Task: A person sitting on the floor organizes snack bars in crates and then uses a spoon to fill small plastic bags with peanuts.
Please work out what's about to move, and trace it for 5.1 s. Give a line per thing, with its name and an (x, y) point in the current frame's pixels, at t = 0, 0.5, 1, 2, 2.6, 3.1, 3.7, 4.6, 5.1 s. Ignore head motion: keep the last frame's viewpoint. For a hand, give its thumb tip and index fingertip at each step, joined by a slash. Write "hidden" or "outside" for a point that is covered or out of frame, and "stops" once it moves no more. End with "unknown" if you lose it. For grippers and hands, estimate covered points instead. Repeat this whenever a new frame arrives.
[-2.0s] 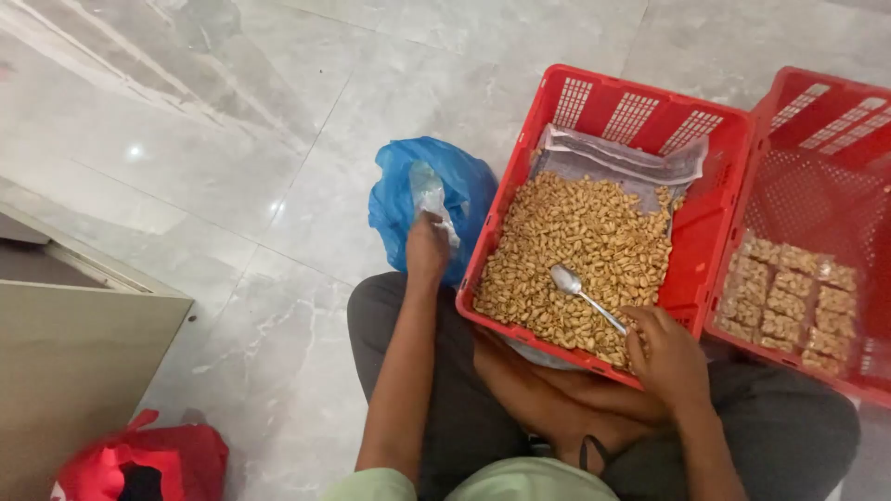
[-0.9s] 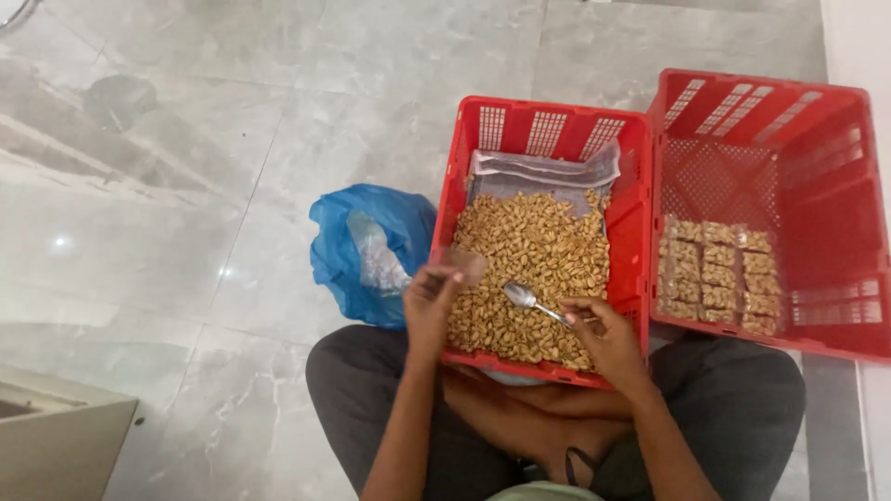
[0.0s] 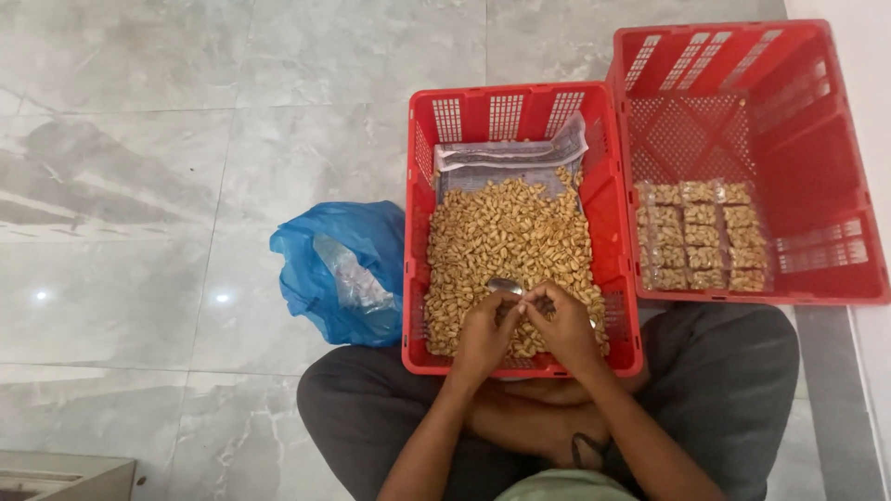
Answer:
metal spoon: (526, 295) (526, 295) (526, 295) (526, 295) (526, 295) (526, 295) (526, 295) (532, 298) (544, 259)
small clear plastic bag: (521, 305) (516, 307) (520, 311) (514, 307) (510, 292) (509, 298) (516, 298) (482, 286) (490, 292)
left hand: (522, 309)/(522, 301) (516, 306)/(516, 314) (521, 302)/(522, 314) (510, 303)/(508, 311) (497, 296)/(477, 264) (518, 312)/(514, 279) (518, 308)/(521, 277) (506, 298)/(483, 261) (514, 306)/(492, 267)
right hand: (526, 306)/(525, 301) (520, 320)/(522, 315) (522, 312)/(520, 316) (516, 326)/(517, 309) (528, 300)/(528, 295) (517, 307)/(512, 300) (518, 313)/(515, 309) (559, 308)/(560, 300) (567, 298)/(550, 268)

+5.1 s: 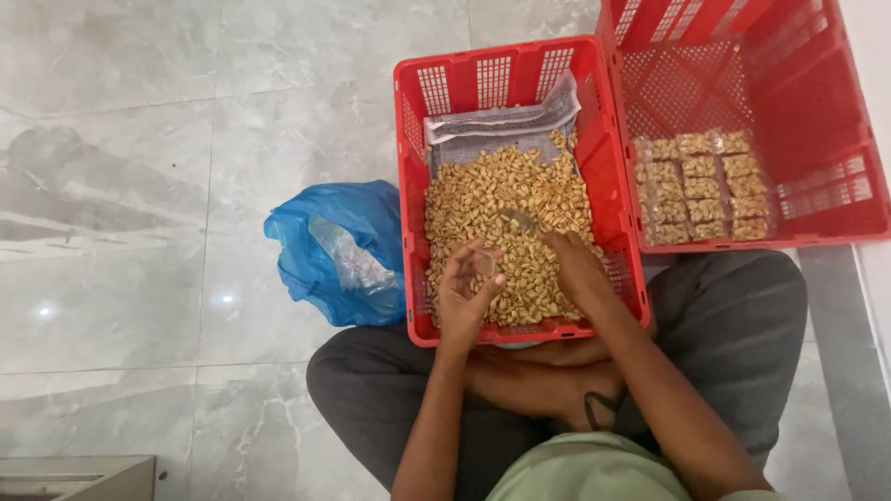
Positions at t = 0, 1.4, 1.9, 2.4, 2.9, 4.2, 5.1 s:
metal spoon: (536, 230) (529, 254) (527, 256) (544, 263) (536, 290) (564, 246) (530, 266)
small clear plastic bag: (482, 267) (490, 273) (495, 269) (490, 267) (483, 266) (493, 270) (499, 278)
left hand: (507, 279)/(482, 241) (510, 277)/(492, 249) (509, 276)/(488, 252) (508, 276)/(494, 248) (499, 273)/(484, 247) (510, 278)/(497, 248) (517, 285)/(511, 255)
right hand: (562, 268)/(543, 238) (561, 276)/(551, 261) (556, 272)/(543, 264) (575, 276)/(560, 267) (560, 298)/(552, 293) (552, 255)/(553, 249) (509, 275)/(508, 264)

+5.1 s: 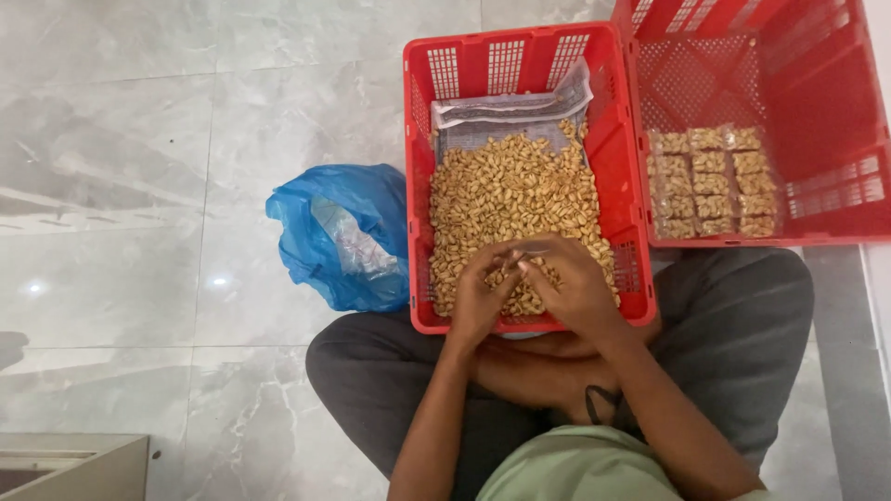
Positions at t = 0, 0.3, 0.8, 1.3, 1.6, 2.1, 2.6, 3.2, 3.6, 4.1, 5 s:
metal spoon: (540, 252) (555, 201) (541, 277) (546, 243) (540, 240) (537, 241) (550, 264) (555, 270) (549, 234) (554, 223) (552, 262)
small clear plastic bag: (505, 266) (491, 258) (481, 257) (486, 258) (488, 259) (489, 264) (491, 264) (486, 264) (489, 261) (492, 259) hidden
left hand: (523, 273)/(518, 243) (506, 260)/(485, 227) (499, 258)/(481, 230) (506, 268)/(488, 238) (507, 273)/(491, 248) (507, 274)/(493, 253) (505, 271)/(492, 241) (498, 272)/(485, 243) (500, 272)/(488, 249) (503, 274)/(491, 240) (508, 280)/(508, 249)
right hand: (517, 262)/(516, 251) (568, 230)/(560, 217) (559, 285)/(551, 283) (573, 264)/(567, 253) (564, 263)/(556, 250) (566, 259)/(550, 249) (564, 285)/(558, 281) (573, 287)/(565, 278) (574, 261)/(562, 247) (574, 248)/(566, 237) (542, 271)/(533, 254)

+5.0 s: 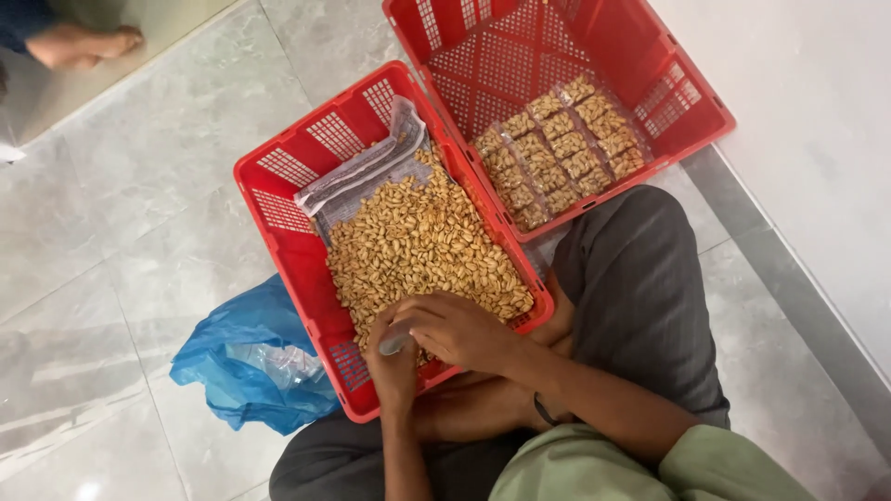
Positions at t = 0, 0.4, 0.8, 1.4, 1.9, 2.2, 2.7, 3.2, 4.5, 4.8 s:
metal spoon: (412, 330) (401, 338) (398, 342) (407, 313) (415, 312) (413, 261) (434, 288) (421, 291) stops
small clear plastic bag: hidden hidden hidden (403, 334) (399, 333) (388, 322) (392, 327) (408, 337) (416, 306) (415, 306)
left hand: (416, 335)/(402, 307) (423, 327)/(403, 302) (418, 321)/(407, 304) (418, 323)/(406, 307) (415, 320)/(399, 299) (407, 319)/(383, 301) (412, 321)/(393, 314) (424, 330)/(406, 335) (412, 306)/(413, 307) (409, 308)/(410, 314)
right hand: (416, 334)/(395, 327) (404, 335)/(394, 330) (399, 338)/(385, 332) (409, 324)/(400, 316) (411, 323)/(396, 319) (440, 281)/(431, 276) (455, 303)/(446, 288) (422, 351)/(410, 333) (422, 306)/(423, 308) (421, 306)/(427, 313)

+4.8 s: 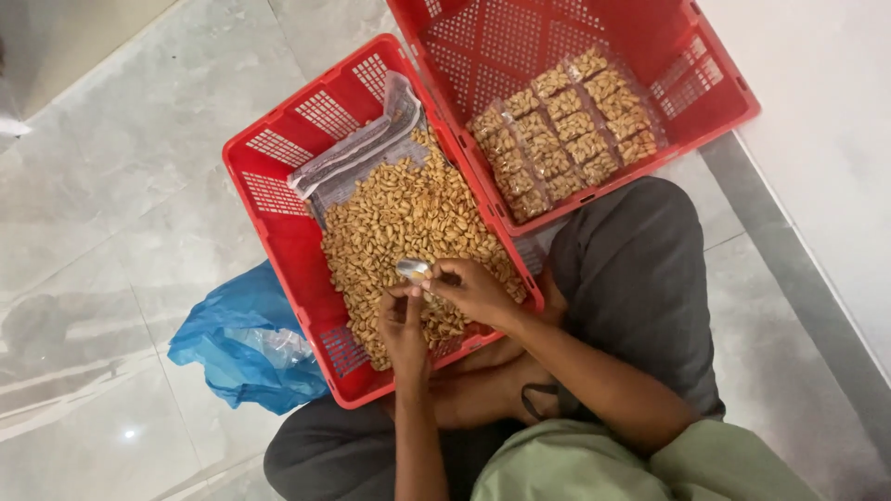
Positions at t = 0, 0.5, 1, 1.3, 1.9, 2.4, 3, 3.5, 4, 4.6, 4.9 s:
small clear plastic bag: (425, 287) (424, 288) (420, 284) (419, 281) (415, 285) (406, 292) (397, 295) (398, 290) (395, 289) (412, 295) (417, 291)
left hand: (418, 288)/(419, 295) (413, 286)/(418, 292) (406, 284)/(412, 278) (437, 287)/(400, 260) (436, 288)/(404, 263) (423, 288)/(400, 274) (416, 288)/(390, 275) (415, 285)/(395, 277) (416, 282)/(393, 276) (427, 289)/(405, 288) (425, 296)/(407, 284)
right hand: (431, 287)/(436, 295) (431, 274)/(441, 296) (428, 279)/(421, 278) (433, 275)/(424, 273) (431, 270)/(415, 271) (463, 278)/(462, 273) (468, 290)/(459, 283) (460, 278)/(448, 261) (461, 284)/(450, 267) (426, 311)/(409, 275) (426, 293)/(416, 278)

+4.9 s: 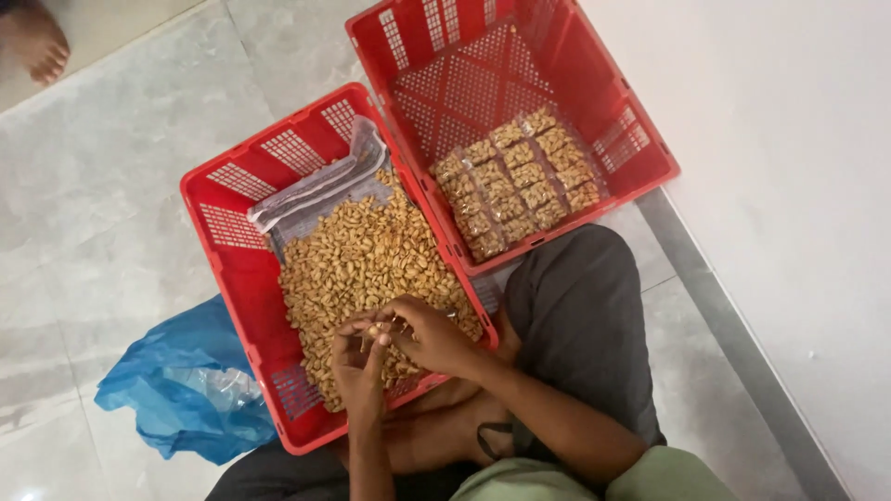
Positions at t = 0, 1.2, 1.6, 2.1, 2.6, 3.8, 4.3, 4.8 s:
left hand: (387, 337)/(370, 325) (380, 325)/(378, 325) (389, 333)/(383, 326) (377, 341)/(374, 335) (363, 338)/(360, 335) (344, 338)/(349, 337) (362, 337)/(362, 324) (371, 340)/(361, 332)
right hand: (388, 334)/(378, 320) (389, 328)/(385, 319) (393, 325)/(395, 321) (375, 339)/(378, 333) (368, 338)/(368, 334) (378, 330)/(379, 328) (382, 335)/(379, 321) (379, 307)/(373, 299)

